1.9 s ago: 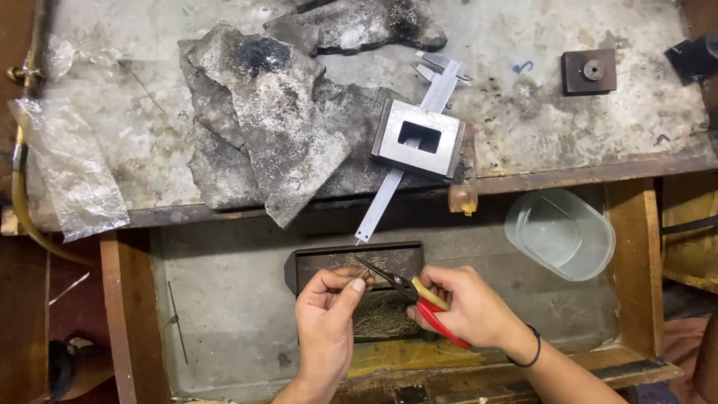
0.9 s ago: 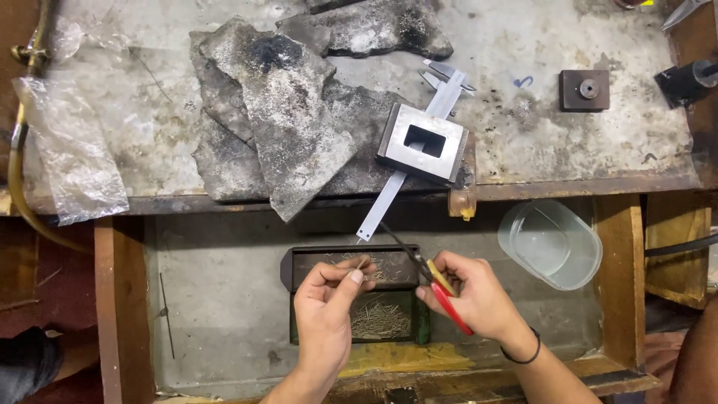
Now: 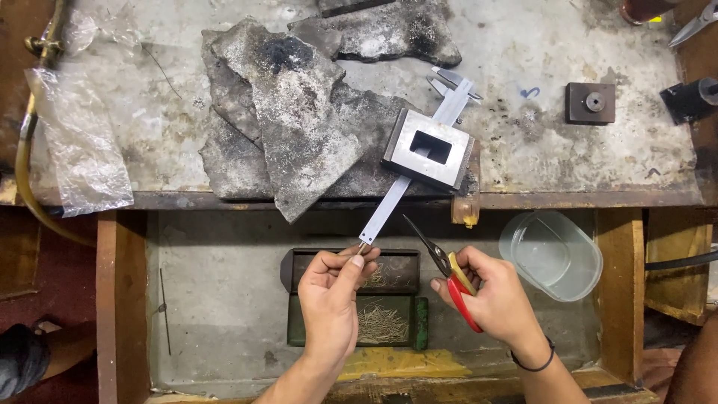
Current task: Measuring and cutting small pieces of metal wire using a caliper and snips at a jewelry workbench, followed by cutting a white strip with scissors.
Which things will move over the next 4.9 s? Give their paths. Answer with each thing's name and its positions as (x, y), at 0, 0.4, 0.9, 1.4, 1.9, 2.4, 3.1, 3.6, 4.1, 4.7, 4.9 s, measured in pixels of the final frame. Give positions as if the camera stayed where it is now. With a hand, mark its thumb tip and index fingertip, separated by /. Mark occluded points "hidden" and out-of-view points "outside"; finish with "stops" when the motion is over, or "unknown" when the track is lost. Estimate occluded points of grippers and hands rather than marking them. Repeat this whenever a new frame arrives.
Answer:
snips with red and yellow handles: (451, 273) (449, 280) (437, 297) (424, 289) (420, 283) (417, 280) (415, 300) (418, 317) (410, 315) (446, 304) (467, 306)
small bunch of thin metal wires: (363, 249) (362, 249) (363, 248) (363, 248) (363, 248) (363, 249) (362, 271) (358, 288) (354, 291) (337, 302) hidden
left hand: (360, 260)/(355, 265) (359, 258)/(355, 265) (360, 258)/(355, 265) (362, 257)/(354, 262) (362, 257)/(355, 264) (361, 256)/(355, 262) (357, 280)/(349, 290) (354, 297)/(345, 304) (351, 297)/(343, 303) (334, 311)/(332, 312) (362, 322)/(358, 320)
right hand: (433, 285)/(461, 286) (434, 296)/(458, 286) (423, 321)/(445, 310) (412, 313)/(428, 299) (409, 307)/(422, 294) (405, 304)/(419, 289) (405, 321)/(435, 312) (410, 336)/(440, 327) (400, 336)/(437, 330) (430, 329)/(463, 317) (454, 330)/(490, 318)

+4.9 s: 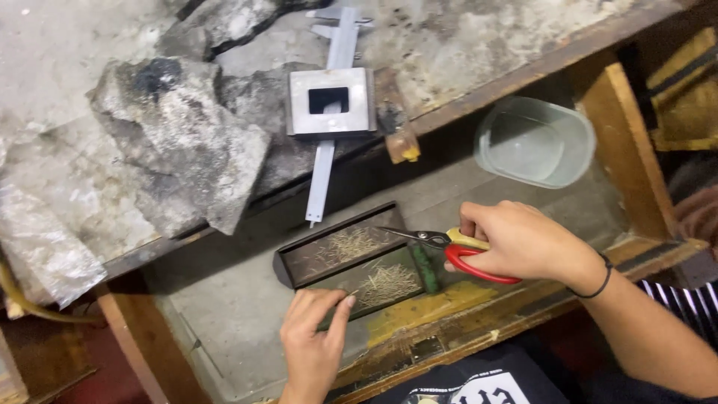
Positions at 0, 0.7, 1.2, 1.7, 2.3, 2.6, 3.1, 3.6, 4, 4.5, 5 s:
snips with red and yellow handles: (451, 241) (470, 218) (448, 201) (456, 200) stops
dark brown metal tray: (341, 247) (341, 247) (341, 247) (341, 247) (341, 247) (341, 247) (341, 247) (345, 247) (343, 243) (344, 238) (343, 228)
small pile of short wire clippings: (351, 245) (351, 245) (351, 245) (351, 245) (351, 245) (351, 245) (351, 245) (353, 246) (350, 241) (351, 240) (350, 229)
left hand: (352, 298)/(349, 297) (338, 279)/(333, 287) (343, 288)/(340, 284) (378, 335)/(367, 315) (376, 368)/(367, 362) (374, 382)/(366, 375) (301, 290)/(288, 277) (284, 272)/(277, 260) (279, 269)/(271, 254) (285, 268)/(277, 252) (285, 263)/(277, 248)
right hand: (447, 269)/(481, 243) (479, 239)/(497, 214) (447, 236)/(437, 224) (423, 399)/(366, 327) outside/(376, 369) (367, 388)/(375, 377) (441, 238)/(438, 223) (408, 228)/(418, 227) (404, 225)/(418, 225) (410, 217)/(419, 217) (409, 206)/(419, 207)

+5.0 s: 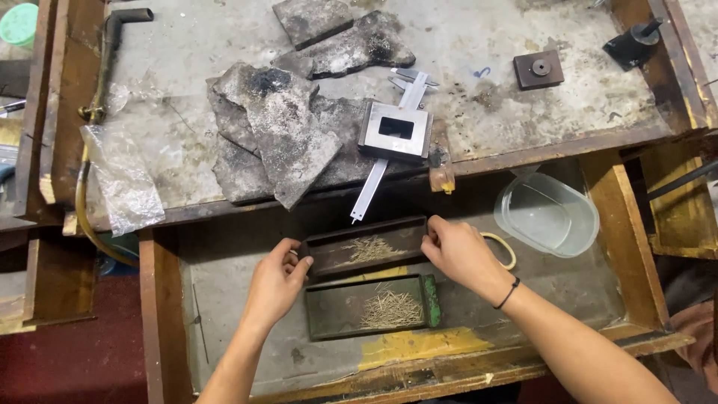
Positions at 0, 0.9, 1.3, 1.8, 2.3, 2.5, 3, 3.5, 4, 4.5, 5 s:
right hand: (428, 243)/(436, 246) (430, 240)/(439, 244) (426, 247)/(435, 248) (336, 283)/(330, 252) (343, 292)/(333, 268) (358, 281)/(355, 263) (364, 279)/(361, 266) (372, 285)/(364, 269) (372, 291)/(360, 256) (402, 269)/(398, 247) (394, 283)/(380, 251)

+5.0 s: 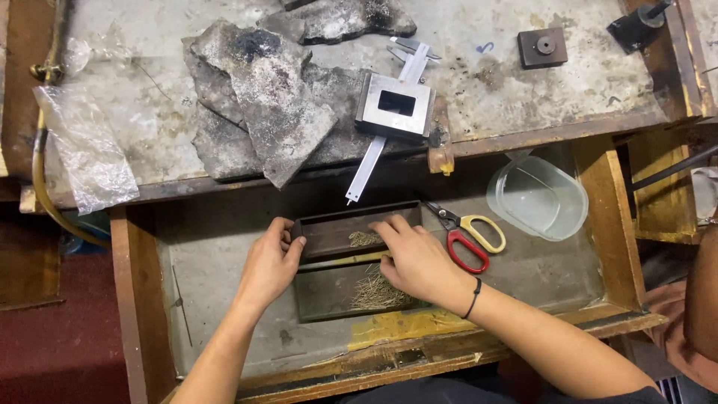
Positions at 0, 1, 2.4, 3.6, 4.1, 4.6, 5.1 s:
larger pile of wire pieces: (379, 291) (379, 291) (367, 294) (387, 290) (386, 289) (396, 291) (397, 292)
left hand: (300, 241)/(294, 230) (301, 240)/(296, 229) (354, 312)/(347, 286) (374, 322)/(367, 282) (390, 340)/(376, 295) (394, 330)/(385, 276) (405, 336)/(401, 289)
right hand: (388, 262)/(374, 229) (389, 261)/(360, 227) (383, 295)/(363, 275) (412, 283)/(418, 258) (412, 287)/(433, 292) (415, 282)/(427, 268) (418, 277)/(425, 262)

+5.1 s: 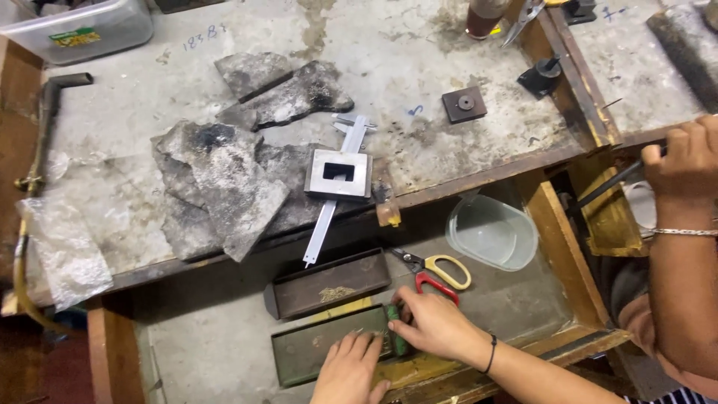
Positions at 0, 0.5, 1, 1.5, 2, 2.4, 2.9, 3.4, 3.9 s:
larger pile of wire pieces: (375, 341) (377, 341) (364, 344) (351, 345) (345, 347) (347, 346) (350, 344) (353, 342) (350, 348)
left hand: (389, 386)/(381, 337) (389, 382)/(376, 339) (357, 371)/(350, 329) (336, 372)/(329, 331) (343, 380)/(334, 335) (337, 380)/(332, 333) (332, 377)/(330, 331) (326, 380)/(330, 333) (286, 365)/(296, 331)
right hand: (390, 324)/(397, 308) (390, 327)/(397, 310) (382, 337)/(378, 333) (370, 359)/(350, 337) (354, 362)/(355, 359) (359, 351)/(352, 349) (355, 355)/(356, 354) (366, 328)/(354, 316) (370, 340)/(343, 325)

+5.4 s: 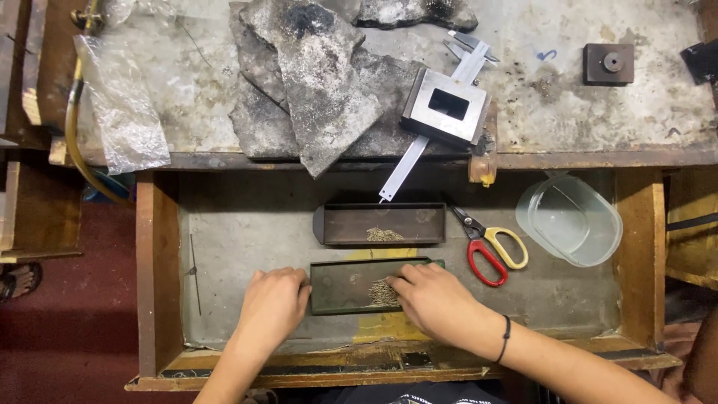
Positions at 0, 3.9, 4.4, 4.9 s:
green metal tray: (376, 285) (385, 259) (377, 265) (370, 272)
right hand: (402, 297)/(391, 278) (381, 272)/(408, 279) (392, 274)/(411, 282) (387, 281)/(404, 285)

